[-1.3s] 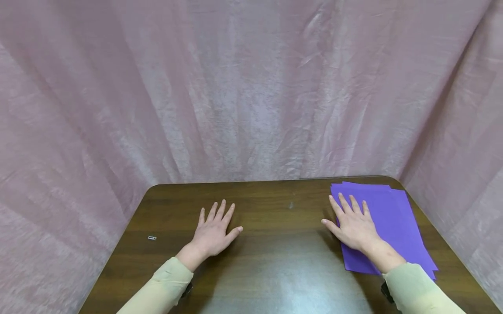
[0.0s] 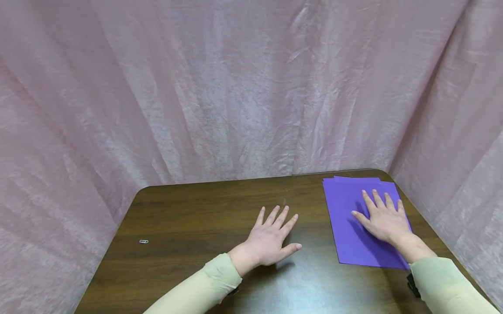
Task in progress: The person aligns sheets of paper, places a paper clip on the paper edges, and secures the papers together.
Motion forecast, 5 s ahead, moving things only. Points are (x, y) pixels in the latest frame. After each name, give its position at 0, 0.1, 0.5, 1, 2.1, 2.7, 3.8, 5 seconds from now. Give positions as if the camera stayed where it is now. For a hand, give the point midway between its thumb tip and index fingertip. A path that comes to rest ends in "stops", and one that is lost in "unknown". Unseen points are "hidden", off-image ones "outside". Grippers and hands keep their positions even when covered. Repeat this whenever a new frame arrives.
stack of purple paper sheets: (370, 219) (370, 219) (370, 219) (370, 219) (370, 220) (367, 220) (326, 227) (277, 229)
left hand: (296, 229) (302, 230) (324, 237) (349, 250) (360, 270) (355, 270) (305, 276) (254, 284)
right hand: (355, 200) (357, 201) (368, 200) (379, 201) (377, 206) (374, 209) (337, 215) (290, 218)

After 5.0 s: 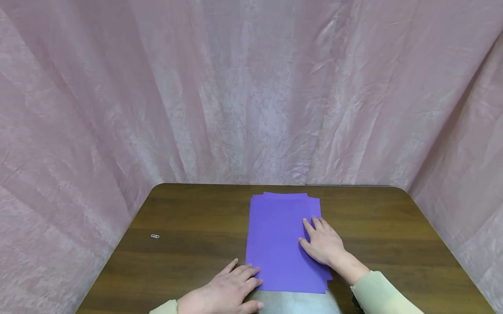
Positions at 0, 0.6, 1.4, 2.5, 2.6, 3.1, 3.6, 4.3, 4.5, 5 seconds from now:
left hand: (259, 292) (252, 285) (229, 226) unknown
right hand: (300, 228) (293, 227) (319, 222) (324, 231) stops

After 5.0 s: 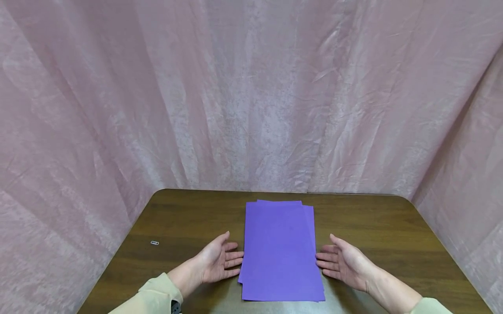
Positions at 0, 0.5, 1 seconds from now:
left hand: (232, 238) (233, 238) (241, 243)

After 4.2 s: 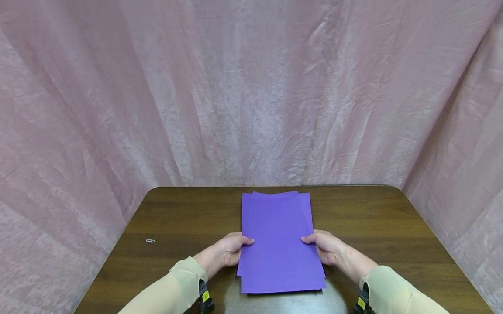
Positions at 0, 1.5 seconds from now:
stack of purple paper sheets: (279, 239) (280, 217)
left hand: (252, 238) (252, 220)
right hand: (297, 237) (298, 217)

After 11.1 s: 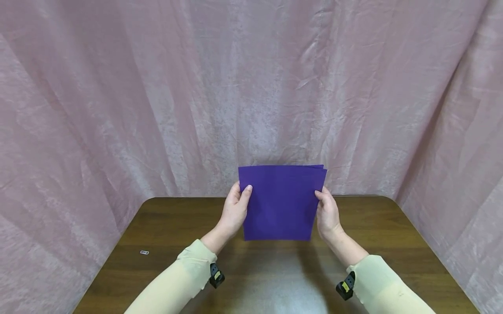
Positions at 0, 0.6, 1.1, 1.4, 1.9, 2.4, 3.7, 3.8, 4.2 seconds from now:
left hand: (250, 184) (252, 186) (253, 186) (252, 185) (249, 185) (252, 195) (253, 200) stops
right hand: (309, 186) (305, 193) (304, 192) (303, 192) (303, 193) (301, 205) (304, 189) (306, 180) (279, 168)

